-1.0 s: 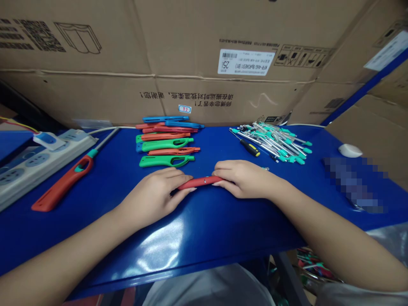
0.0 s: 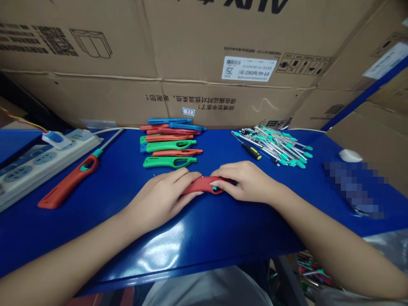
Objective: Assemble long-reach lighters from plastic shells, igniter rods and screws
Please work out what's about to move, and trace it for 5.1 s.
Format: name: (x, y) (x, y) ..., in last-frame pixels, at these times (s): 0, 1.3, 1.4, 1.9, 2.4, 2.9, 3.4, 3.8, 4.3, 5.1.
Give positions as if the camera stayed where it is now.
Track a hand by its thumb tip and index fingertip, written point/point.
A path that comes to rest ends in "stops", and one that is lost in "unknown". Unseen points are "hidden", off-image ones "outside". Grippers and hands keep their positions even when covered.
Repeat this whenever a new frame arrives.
red long-reach lighter: (207, 184) (200, 177) (197, 173) (200, 175) (198, 181) (201, 183) (219, 190) (219, 193) (220, 199) (219, 199)
black and yellow screwdriver: (251, 150) (251, 150) (251, 150) (251, 150) (251, 150) (251, 150) (251, 150) (250, 149) (199, 170) (197, 168)
left hand: (201, 193)/(200, 180) (192, 185)/(192, 183) (188, 182)/(187, 180) (191, 184)/(190, 182) (194, 187)/(192, 190) (194, 190)/(193, 189) (199, 199)/(208, 187) (191, 204)/(207, 190) (202, 212)/(212, 196) (202, 210)/(212, 195)
right hand: (214, 184)/(213, 185) (220, 176)/(215, 164) (229, 168)/(224, 156) (222, 171)/(219, 169) (215, 180)/(212, 176) (218, 181)/(214, 181) (236, 185)/(234, 182) (249, 154)/(250, 148) (210, 170)/(202, 166) (204, 169)/(199, 165)

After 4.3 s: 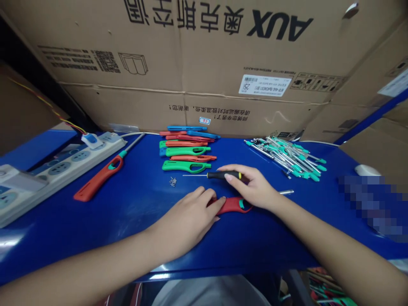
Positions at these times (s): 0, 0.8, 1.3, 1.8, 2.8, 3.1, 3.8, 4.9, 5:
red long-reach lighter: (236, 205) (235, 204) (238, 197) (241, 197) (240, 198) (239, 198) (237, 198) (226, 201) (226, 200)
black and yellow screwdriver: (220, 175) (218, 173) (256, 154) (254, 158) (256, 161) (232, 159) (241, 156) (229, 169) (228, 169)
small screw: hidden hidden (215, 175) (216, 184) (219, 195) (220, 203) (220, 198) hidden hidden
left hand: (217, 216)/(226, 202) (218, 214)/(227, 201) (224, 210)/(227, 192) (217, 188)/(219, 190) (220, 199)/(222, 201) (220, 204)/(221, 208) (218, 201)/(220, 204) (215, 209)/(223, 197) (215, 209)/(222, 197)
right hand: (227, 175)/(219, 172) (222, 174)/(215, 171) (267, 138)/(255, 150) (264, 142)/(252, 153) (261, 144)/(254, 153) (219, 164)/(216, 139) (221, 171)/(229, 131) (217, 181)/(216, 149) (216, 182)/(215, 150)

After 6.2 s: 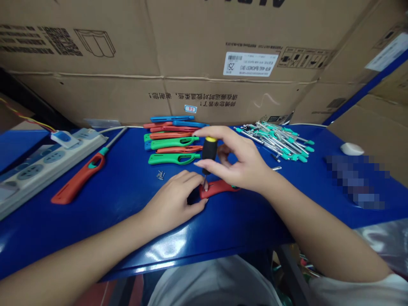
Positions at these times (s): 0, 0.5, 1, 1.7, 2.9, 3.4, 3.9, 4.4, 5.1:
black and yellow screwdriver: (209, 154) (213, 161) (207, 156) (213, 159) (211, 157) (206, 165) (216, 161) (213, 164) (217, 164)
left hand: (204, 199)/(206, 194) (206, 198)/(210, 187) (207, 198)/(213, 184) (209, 198)/(217, 185) (210, 199)/(216, 186) stops
right hand: (201, 164)/(193, 137) (205, 166)/(193, 146) (213, 149)/(189, 136) (206, 164)/(194, 146) (216, 152)/(196, 143) (209, 158)/(184, 151) (199, 170)/(195, 155) (201, 166)/(191, 148) (206, 160)/(199, 157)

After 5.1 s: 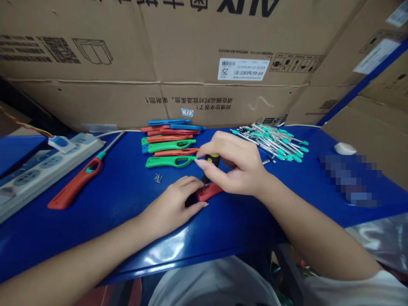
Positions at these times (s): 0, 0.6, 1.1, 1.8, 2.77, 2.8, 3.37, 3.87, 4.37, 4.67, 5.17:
red long-reach lighter: (213, 190) (211, 192) (207, 194) (218, 187) (218, 187) (218, 186) (209, 194) (88, 173) (88, 163) (88, 161) hidden
black and yellow screwdriver: (210, 166) (204, 171) (199, 172) (207, 174) (265, 125) (266, 122) (256, 139) (250, 144) (254, 142) (256, 142) (258, 143)
left hand: (207, 202)/(210, 190) (207, 202)/(210, 192) (205, 201)/(209, 196) (209, 201)/(210, 193) (195, 210)/(199, 184) (197, 209)/(200, 183) (185, 202)/(200, 182) (84, 186)/(86, 180) (100, 180)/(97, 172) (102, 170)/(98, 167) (125, 147)/(123, 138)
right hand: (200, 162)/(193, 159) (198, 174)/(180, 161) (190, 180)/(178, 168) (211, 170)/(188, 167) (245, 125)/(238, 120) (247, 124)/(242, 119) (253, 147)/(244, 139) (245, 150)/(247, 148) (248, 150)/(253, 150) (251, 149)/(254, 149) (250, 148)/(255, 146)

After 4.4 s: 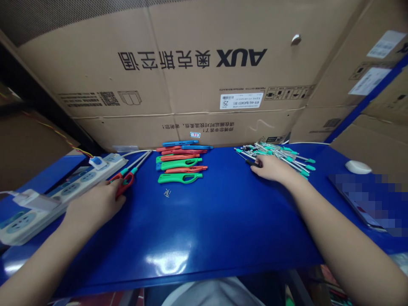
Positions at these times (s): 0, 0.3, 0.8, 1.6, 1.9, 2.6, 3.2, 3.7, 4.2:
red long-reach lighter: (117, 178) (118, 177) hidden hidden (107, 186) stops
blue lighter shell half: (180, 143) (180, 143) (180, 143) (186, 138) (184, 129) (214, 190) (232, 190) (223, 209) (225, 210)
blue lighter shell half: hidden hidden hidden (187, 142) (188, 133) (208, 198) (205, 197) (216, 189) (207, 186)
left hand: (122, 193)/(120, 186) (125, 184)/(122, 182) (144, 166)/(143, 157) (180, 141)/(180, 142) (181, 136)/(179, 138) (202, 197)/(201, 181) (202, 209)/(206, 187) (205, 200)/(210, 192) (208, 213)/(210, 204)
right hand: (252, 167)/(257, 168) (255, 167)/(258, 166) (254, 165)/(259, 163) (250, 150)/(258, 161) (246, 153)/(245, 156) (234, 196)/(235, 194) (247, 187)/(249, 190) (235, 202)/(248, 199) (266, 162)/(264, 162)

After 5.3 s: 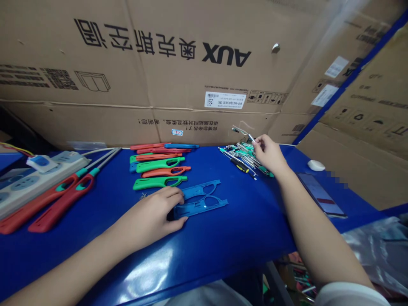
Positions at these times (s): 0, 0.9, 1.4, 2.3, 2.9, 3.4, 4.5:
blue lighter shell half: (200, 207) (191, 204) (191, 204) (193, 205) stops
metal igniter rod with teal collar and wires: (251, 139) (212, 180) (213, 180) (215, 200) (215, 198) (215, 199) (210, 200)
left hand: (184, 216)/(184, 208) (185, 195)/(188, 184) (187, 192)/(192, 188) (187, 202)/(193, 201) stops
right hand: (252, 143)/(254, 145) (213, 182)/(216, 186) (216, 183)/(217, 185) (218, 202)/(221, 201) (217, 198)/(220, 201) (221, 196)/(225, 203) (202, 200)/(202, 198)

